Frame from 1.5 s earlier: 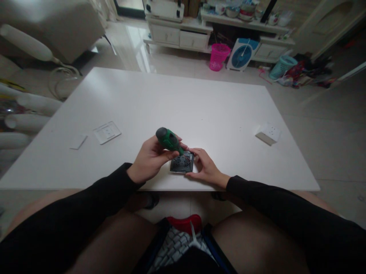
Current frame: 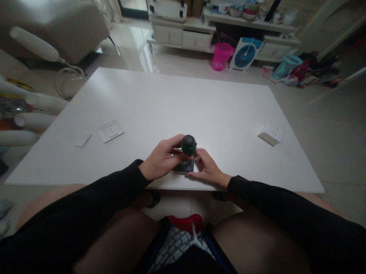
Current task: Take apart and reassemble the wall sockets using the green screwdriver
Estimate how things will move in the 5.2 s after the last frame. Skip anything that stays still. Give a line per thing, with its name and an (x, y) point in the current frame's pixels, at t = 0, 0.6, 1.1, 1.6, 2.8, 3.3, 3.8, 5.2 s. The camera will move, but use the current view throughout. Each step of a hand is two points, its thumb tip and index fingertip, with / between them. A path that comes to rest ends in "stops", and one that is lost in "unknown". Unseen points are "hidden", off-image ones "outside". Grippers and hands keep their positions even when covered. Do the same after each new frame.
green screwdriver: (189, 145) (191, 142) (193, 143) (195, 141) (198, 146) (194, 142) (195, 146) (193, 143)
left hand: (195, 158)/(193, 150) (191, 153)/(195, 150) (194, 154)/(196, 151) (195, 153)/(195, 149) (200, 158)/(199, 149) (192, 155)/(204, 137) (197, 156)/(199, 145) (197, 156)/(198, 152)

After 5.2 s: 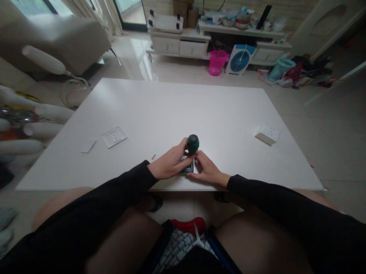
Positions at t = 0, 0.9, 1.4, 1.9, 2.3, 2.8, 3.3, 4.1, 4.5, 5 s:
green screwdriver: (192, 145) (195, 145) (199, 146) (200, 145) (194, 146) (189, 146) (195, 143) (192, 144) (196, 149) (192, 145)
left hand: (196, 157)/(197, 153) (200, 155)/(198, 151) (197, 157)/(202, 152) (196, 155)/(201, 150) (200, 156)/(196, 153) (200, 156)/(200, 147) (197, 155)/(199, 151) (196, 156)/(199, 148) (200, 159)/(198, 148) (199, 157)/(197, 141)

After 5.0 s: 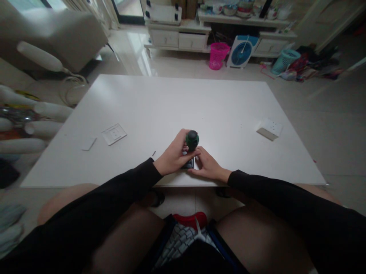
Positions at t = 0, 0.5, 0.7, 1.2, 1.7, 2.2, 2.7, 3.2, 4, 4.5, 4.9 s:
green screwdriver: (192, 141) (191, 135) (192, 142) (195, 146) (192, 145) (190, 142) (181, 143) (186, 149) (160, 119) (151, 130) (153, 131)
left hand: (199, 153)/(197, 137) (192, 148)/(198, 139) (198, 152)/(197, 149) (201, 154)/(194, 151) (200, 154)/(189, 152) (197, 153)/(193, 148) (180, 164)/(175, 150) (179, 167)/(179, 155) (165, 127)/(157, 122) (158, 141)/(155, 136) (161, 143)/(158, 138)

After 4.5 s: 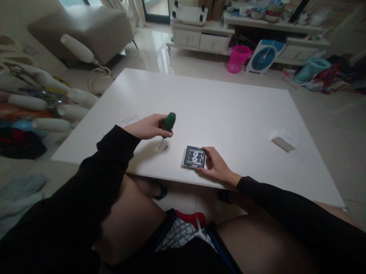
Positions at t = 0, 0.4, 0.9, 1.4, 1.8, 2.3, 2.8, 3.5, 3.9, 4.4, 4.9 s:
green screwdriver: (169, 125) (170, 125) (169, 121) (162, 107) (171, 115) (177, 121) (178, 122) (180, 124) (180, 124) (182, 124) (173, 116)
small metal screw: (166, 148) (166, 148) (167, 144) (181, 140) (195, 150) (198, 155) (199, 155) (200, 156) (201, 156) (199, 157) (192, 146)
left hand: (174, 136)/(171, 130) (176, 138)/(173, 133) (177, 132)/(173, 127) (177, 117)/(170, 110) (189, 125)/(181, 117) (195, 131)/(186, 123) (196, 133)/(187, 124) (197, 139)/(191, 125) (196, 138)/(190, 124) (198, 140)/(191, 122) (192, 134)/(183, 114)
right hand: (199, 168)/(201, 149) (199, 168)/(200, 149) (199, 168)/(200, 149) (200, 166)/(202, 148) (198, 161)/(196, 149) (199, 158)/(198, 157) (199, 158)/(200, 159) (200, 158)/(201, 159) (199, 159)/(201, 158) (200, 161)/(199, 156) (195, 170)/(200, 147)

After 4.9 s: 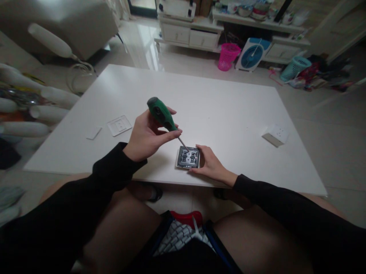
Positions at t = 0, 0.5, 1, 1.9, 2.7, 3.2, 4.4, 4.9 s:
green screwdriver: (163, 116) (163, 119) (168, 122) (171, 124) (175, 126) (176, 126) (177, 130) (178, 132)
wall socket base with black inner plate: (188, 158) (195, 150) stops
left hand: (184, 135)/(173, 114) (184, 134)/(173, 115) (187, 135)/(176, 119) (188, 137)/(179, 122) (188, 139)/(182, 124) (190, 140)/(182, 125) (191, 145)/(185, 129) (192, 146)/(186, 130)
right hand: (190, 171)/(194, 147) (196, 162)/(202, 140) stops

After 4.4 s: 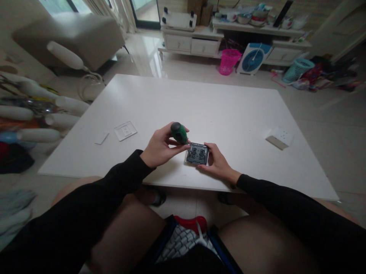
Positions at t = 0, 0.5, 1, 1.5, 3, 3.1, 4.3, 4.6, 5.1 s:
green screwdriver: (180, 134) (181, 136) (180, 135) (185, 139) (187, 134) (186, 134) (192, 135) (186, 136) (186, 138)
left hand: (194, 149)/(187, 133) (194, 150)/(188, 134) (194, 149)/(188, 133) (195, 150)/(192, 137) (197, 145)/(195, 131) (198, 145)/(193, 132) (196, 145)/(196, 142) (200, 147)/(192, 140) (198, 146)/(193, 145)

